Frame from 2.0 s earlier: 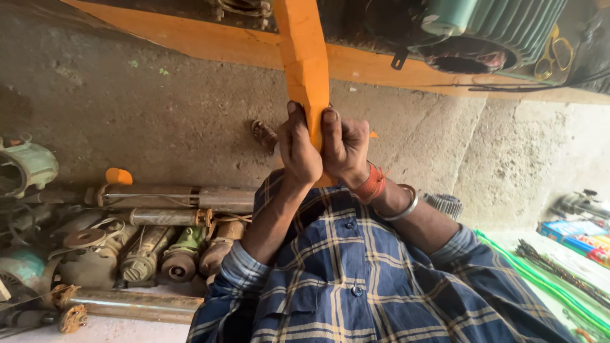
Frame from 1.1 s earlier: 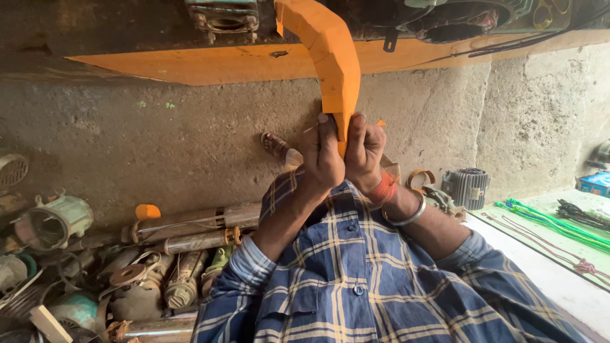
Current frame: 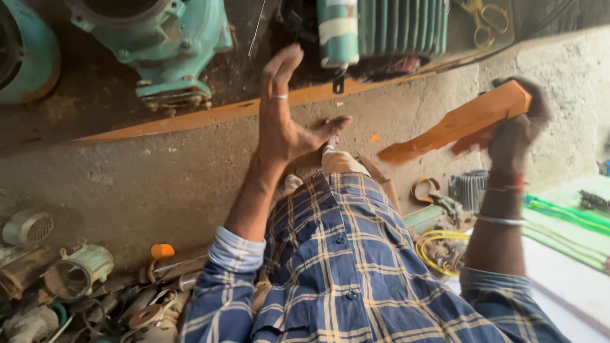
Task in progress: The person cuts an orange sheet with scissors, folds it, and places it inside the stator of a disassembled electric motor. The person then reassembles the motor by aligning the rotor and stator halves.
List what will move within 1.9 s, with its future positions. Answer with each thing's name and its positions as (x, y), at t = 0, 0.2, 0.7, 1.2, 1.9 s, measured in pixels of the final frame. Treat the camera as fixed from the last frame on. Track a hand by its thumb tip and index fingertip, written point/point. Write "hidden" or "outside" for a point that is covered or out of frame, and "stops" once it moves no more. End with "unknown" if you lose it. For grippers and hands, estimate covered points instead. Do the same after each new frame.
orange paper strip: (462, 122) (423, 140) outside outside outside
green finned motor stator housing: (396, 29) (396, 29) outside outside outside
left hand: (348, 124)/(296, 56) (347, 123)/(329, 24) (316, 130)/(290, 31) (290, 112)/(286, 55) outside
right hand: (528, 90)/(512, 81) (435, 105)/(426, 97) outside (394, 71)/(409, 24) (344, 50)/(363, 12)

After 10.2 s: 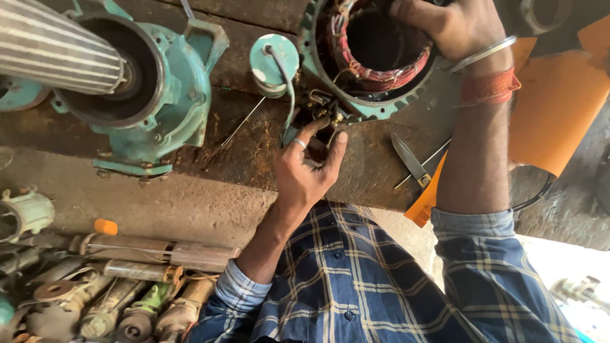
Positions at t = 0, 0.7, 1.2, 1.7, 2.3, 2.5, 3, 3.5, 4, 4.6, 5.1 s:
green finned motor stator housing: (374, 48) (366, 35) (375, 40) (367, 44) (362, 50) (359, 48) (356, 51) (361, 46) (372, 38) (387, 44) (383, 48)
left hand: (339, 137)/(328, 121) (341, 125)/(327, 108) (347, 130)/(317, 96) (351, 140)/(314, 96) (345, 134)/(312, 88) (342, 137)/(314, 94) (332, 138)/(319, 109) (337, 132)/(325, 107) (347, 120)/(334, 105) (349, 125)/(335, 120) (354, 124)/(336, 118)
right hand: (410, 11)/(403, 14) (402, 2)/outside (406, 11)/outside (416, 29)/(408, 13) (382, 18)/(384, 3) (381, 17)/(382, 6) (396, 27)/(401, 13) (452, 31)/(441, 29) (440, 57)/(436, 35) (480, 34)/(457, 25) (473, 26)/(454, 26)

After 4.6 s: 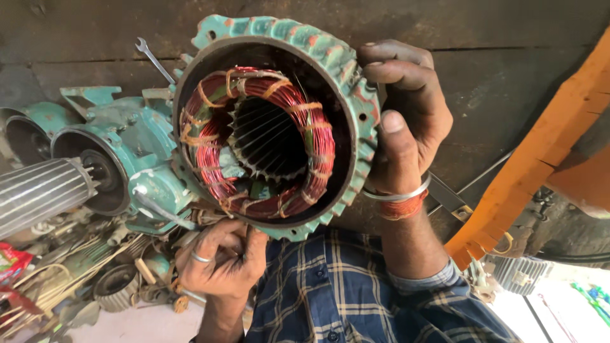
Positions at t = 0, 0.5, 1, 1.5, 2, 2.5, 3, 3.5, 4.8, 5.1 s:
green finned motor stator housing: (272, 131) (273, 132) (281, 121) (255, 130) (246, 149) (236, 155) (231, 153) (239, 148) (197, 186) (215, 189)
left hand: (259, 222)/(239, 220) (261, 224)/(238, 220) (264, 215)/(244, 211) (257, 215)/(236, 212) (243, 227)/(218, 222) (234, 229)/(219, 227) (235, 233)/(196, 227) (240, 233)/(212, 229) (228, 246)/(203, 237) (235, 252)/(217, 243)
right hand: (392, 121)/(377, 80) (390, 95)/(381, 75) (388, 84)/(381, 68) (333, 99)/(330, 60) (299, 134)/(311, 51) (290, 149)/(294, 65) (286, 137)/(292, 62) (302, 130)/(296, 57) (194, 176)/(180, 104) (219, 206)/(217, 123)

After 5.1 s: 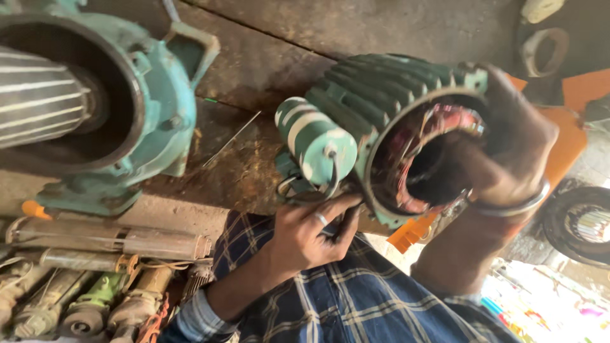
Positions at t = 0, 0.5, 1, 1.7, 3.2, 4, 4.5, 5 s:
green finned motor stator housing: (405, 133) (455, 143) (456, 150) (465, 153) (494, 178) (479, 176) (482, 164) (481, 171)
left hand: (356, 212)/(357, 197) (368, 235)/(371, 222) (350, 248)/(356, 241) (353, 236)/(347, 247) (398, 215)/(406, 199) (398, 211)/(395, 183) (398, 191)/(396, 170) (392, 196)/(394, 183)
right hand: (462, 142)/(480, 68) (505, 181)/(562, 142) (538, 210)/(598, 185) (562, 224)/outside (522, 173)/(545, 140) (517, 174)/(543, 147) (520, 168)/(547, 138) (512, 176)/(551, 157)

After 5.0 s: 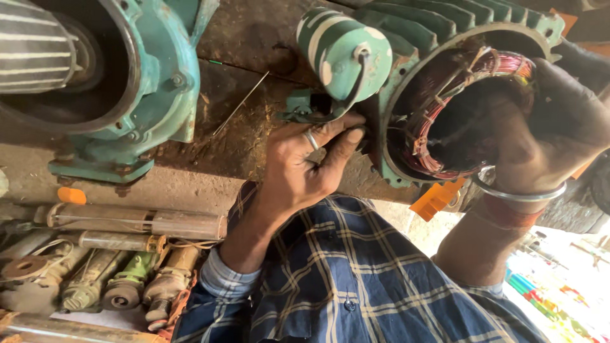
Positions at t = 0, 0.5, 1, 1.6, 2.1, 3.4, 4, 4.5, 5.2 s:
green finned motor stator housing: (457, 95) (474, 94) (463, 75) (460, 77) (465, 79) (458, 52) (464, 62) (453, 68) (489, 62)
left hand: (357, 133)/(357, 118) (355, 145)/(352, 113) (350, 146)/(346, 127) (340, 113)/(338, 105) (346, 100)/(347, 108) (332, 80)/(340, 62) (345, 77)/(365, 43) (343, 98)/(362, 80) (388, 70)/(385, 52)
right hand: (501, 103)/(545, 71) (508, 102)/(538, 72) (508, 79)/(546, 43) (505, 81)/(535, 47) (512, 86)/(539, 54) (521, 26)/outside (550, 34)/(561, 4) (546, 19)/(551, 8) (551, 37)/outside

